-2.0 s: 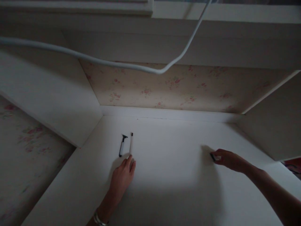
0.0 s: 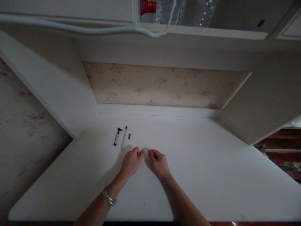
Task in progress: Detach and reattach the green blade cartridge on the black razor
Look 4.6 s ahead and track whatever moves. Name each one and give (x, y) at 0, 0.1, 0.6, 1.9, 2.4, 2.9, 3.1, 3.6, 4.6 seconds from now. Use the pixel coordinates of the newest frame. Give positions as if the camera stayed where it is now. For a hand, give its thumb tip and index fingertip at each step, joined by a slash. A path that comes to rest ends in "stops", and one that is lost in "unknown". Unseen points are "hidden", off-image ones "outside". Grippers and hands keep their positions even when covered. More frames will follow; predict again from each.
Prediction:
left hand: (143, 150)/(140, 157) (149, 150)/(146, 159) (150, 154)/(149, 162) stops

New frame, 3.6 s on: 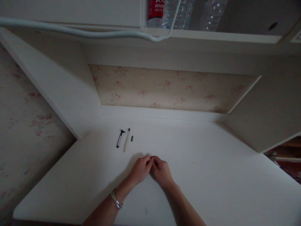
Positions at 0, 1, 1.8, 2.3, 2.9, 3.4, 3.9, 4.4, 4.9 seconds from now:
left hand: (153, 159)/(153, 166) (153, 159)/(152, 166) (153, 159)/(152, 166) (153, 159)/(152, 166) (153, 159)/(152, 166) (153, 159)/(152, 166) (151, 154)/(148, 162) (122, 138)/(119, 141) (121, 140)/(118, 142)

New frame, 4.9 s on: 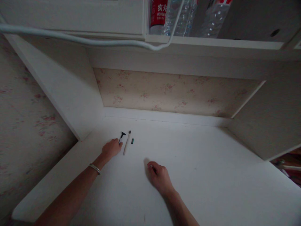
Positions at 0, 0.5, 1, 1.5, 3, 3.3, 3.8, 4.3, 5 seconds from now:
black and silver razor handle: (120, 140) (131, 138) (154, 156) (163, 159) (157, 168) (158, 168) (159, 160) (162, 146) (161, 143)
green blade cartridge: (124, 133) (133, 130) (158, 140) (166, 144) (153, 154) (149, 151) (148, 152) (150, 157) (147, 156)
left hand: (122, 143)/(118, 145) (130, 143)/(130, 146) (154, 155)/(156, 162) (156, 159)/(157, 163) (151, 158)/(155, 154) (148, 154)/(152, 151) (151, 156)/(149, 150) (153, 163)/(150, 154) (151, 160)/(147, 153)
right hand: (150, 165)/(146, 167) (150, 163)/(147, 164) (163, 149)/(154, 152) (166, 153)/(161, 152) (157, 160)/(155, 167) (158, 159)/(155, 167) (159, 157)/(158, 152) (161, 147)/(161, 146) (160, 145)/(160, 145)

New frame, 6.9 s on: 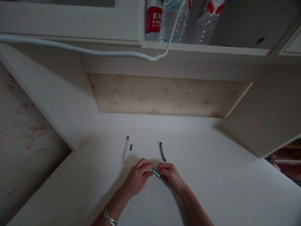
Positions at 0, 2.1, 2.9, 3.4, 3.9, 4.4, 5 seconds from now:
green blade cartridge: (156, 173) (145, 160) (142, 156) (142, 157) (144, 157) stops
white toothbrush with dark bristles: (125, 149) hidden (147, 176) (148, 178) (146, 181) (148, 179) (149, 177)
left hand: (152, 171)/(156, 167) (141, 161)/(143, 159) (137, 159)/(140, 156) (138, 160)/(141, 157) (139, 160)/(142, 158) stops

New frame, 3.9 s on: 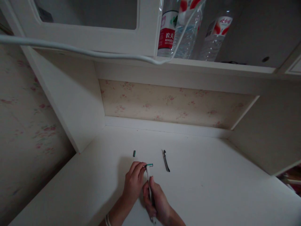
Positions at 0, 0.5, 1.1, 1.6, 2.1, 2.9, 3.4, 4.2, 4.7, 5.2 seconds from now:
green blade cartridge: (149, 165) (149, 166) (149, 167) (150, 167) (152, 166) (153, 166) (150, 165) (154, 168) stops
white toothbrush with dark bristles: (150, 190) (152, 189) (154, 187) (155, 184) (153, 187) (153, 187) (166, 177) stops
left hand: (143, 167)/(147, 165) (144, 168)/(147, 166) (146, 169)/(149, 166) (146, 169)/(149, 167) (146, 168)/(149, 167) (147, 168)/(150, 167) (147, 166)/(149, 165) (151, 170)/(153, 168) (150, 172)/(152, 168) (151, 173)/(153, 169)
right hand: (152, 176)/(144, 195) (152, 174)/(148, 195) (155, 173)/(150, 192) (154, 173)/(152, 188) (153, 174)/(150, 191) (153, 173)/(150, 191) (160, 170)/(158, 169) stops

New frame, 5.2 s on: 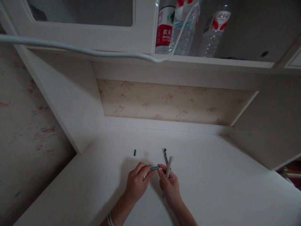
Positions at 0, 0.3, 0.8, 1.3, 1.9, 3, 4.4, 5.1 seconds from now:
green blade cartridge: (155, 168) (154, 167) (149, 162) (150, 163) (150, 164) (152, 164) (148, 162) (149, 162)
white toothbrush with dark bristles: (167, 176) (168, 175) (159, 174) (152, 179) (156, 175) (153, 177) (156, 174) (153, 176)
left hand: (152, 172)/(154, 168) (151, 171)/(153, 167) (147, 167)/(148, 162) (146, 168)/(149, 164) (148, 169)/(150, 164) (147, 169)/(150, 165) (146, 167)/(149, 163) (146, 167)/(148, 163)
right hand: (159, 169)/(157, 166) (161, 168)/(159, 165) (158, 171)/(152, 173) (152, 176)/(151, 185) (155, 173)/(154, 183) (153, 175)/(153, 187) (156, 172)/(157, 184) (154, 175)/(155, 186)

